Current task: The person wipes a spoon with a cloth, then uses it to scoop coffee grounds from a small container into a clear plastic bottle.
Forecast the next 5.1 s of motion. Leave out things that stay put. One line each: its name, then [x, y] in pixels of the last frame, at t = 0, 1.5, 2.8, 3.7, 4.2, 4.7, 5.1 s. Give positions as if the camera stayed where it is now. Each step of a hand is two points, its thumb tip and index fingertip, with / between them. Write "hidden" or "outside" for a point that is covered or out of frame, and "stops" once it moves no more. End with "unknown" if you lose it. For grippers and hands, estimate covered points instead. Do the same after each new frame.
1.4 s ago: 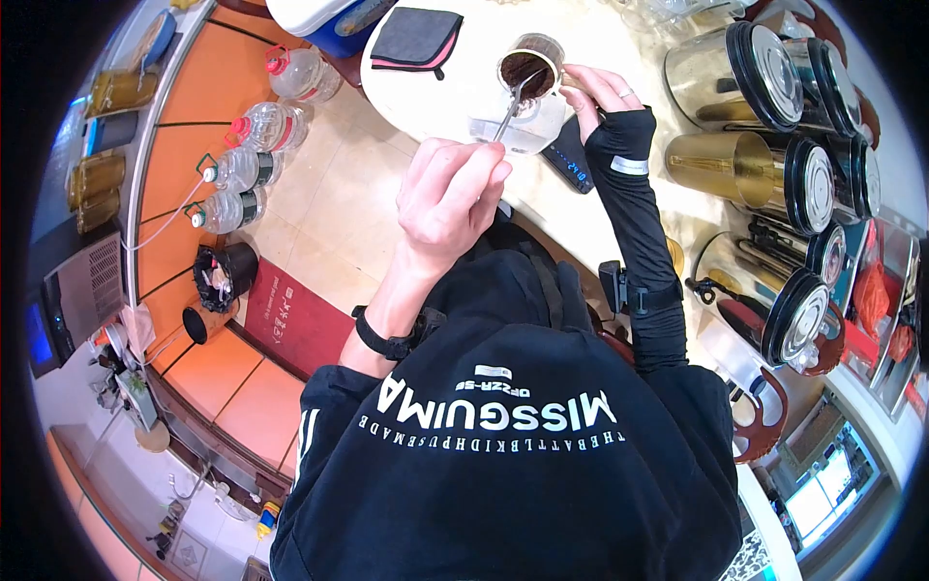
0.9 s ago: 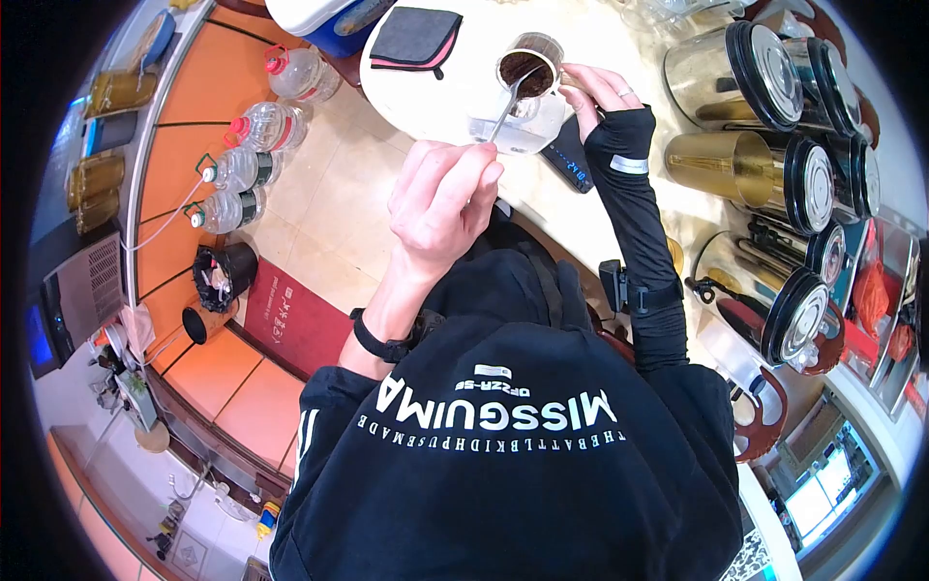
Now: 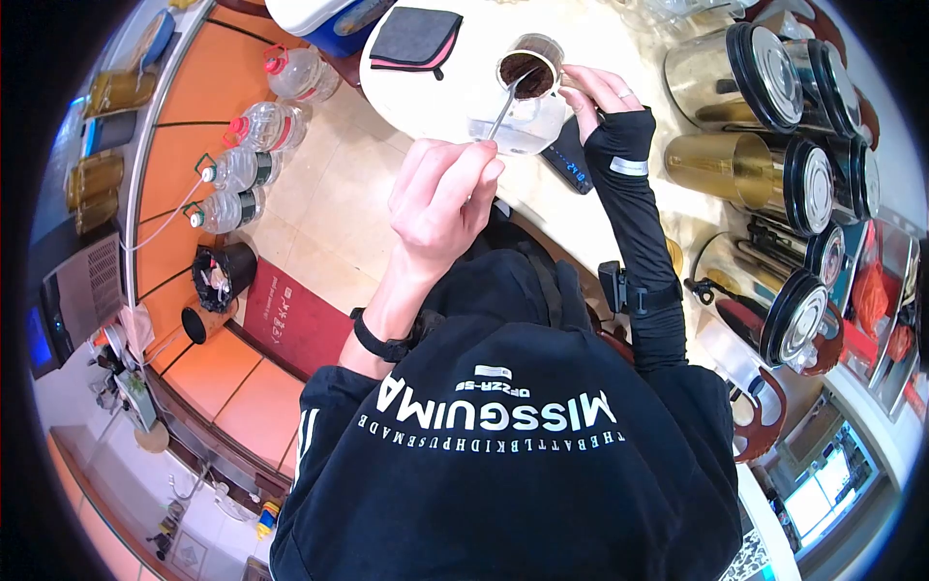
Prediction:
metal spoon: [502, 115] [502, 130] [493, 128] stops
left hand: [496, 157]/[489, 148] [472, 175]/[482, 162] [467, 168]/[472, 159] [464, 164]/[468, 156] [468, 162]/[474, 152] [473, 171]/[474, 159] [483, 178]/[471, 167]

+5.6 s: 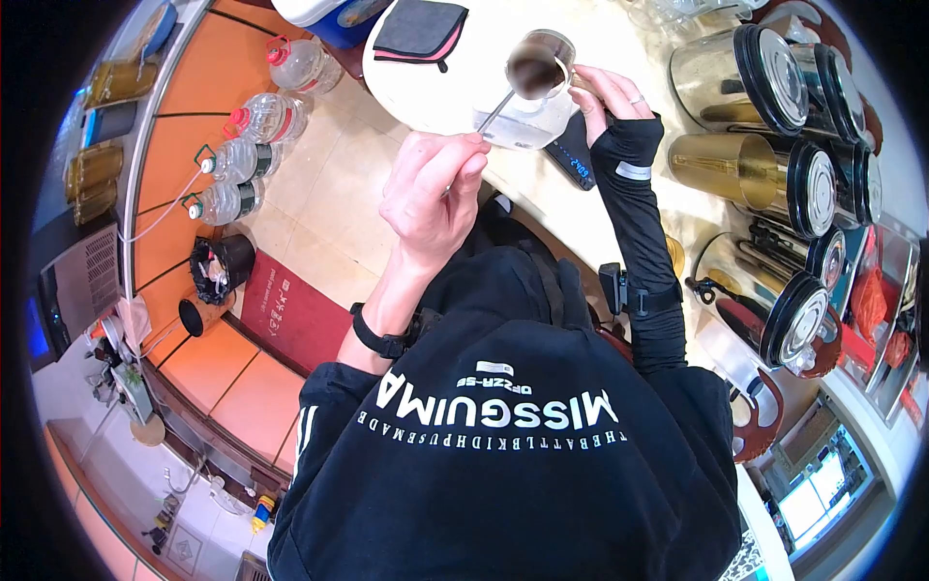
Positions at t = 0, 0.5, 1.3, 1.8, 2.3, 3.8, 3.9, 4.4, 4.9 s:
left hand: [480, 150]/[472, 137] [484, 151]/[471, 145] [497, 161]/[488, 155] [499, 165]/[488, 156] [499, 160]/[493, 151] [496, 167]/[490, 160] [493, 169]/[488, 159] [498, 166]/[491, 159] [496, 158]/[491, 148]

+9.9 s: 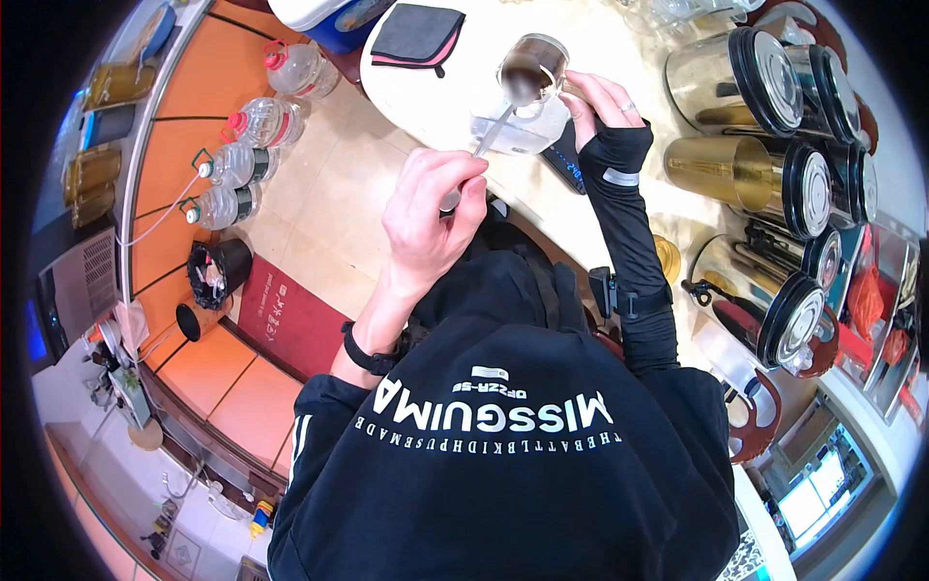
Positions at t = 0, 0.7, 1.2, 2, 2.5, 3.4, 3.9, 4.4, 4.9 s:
left hand: [481, 173]/[477, 164] [478, 159]/[476, 148] [463, 162]/[467, 150] [461, 156]/[468, 148] [479, 155]/[467, 150] [490, 157]/[480, 140] [490, 165]/[488, 149] stops

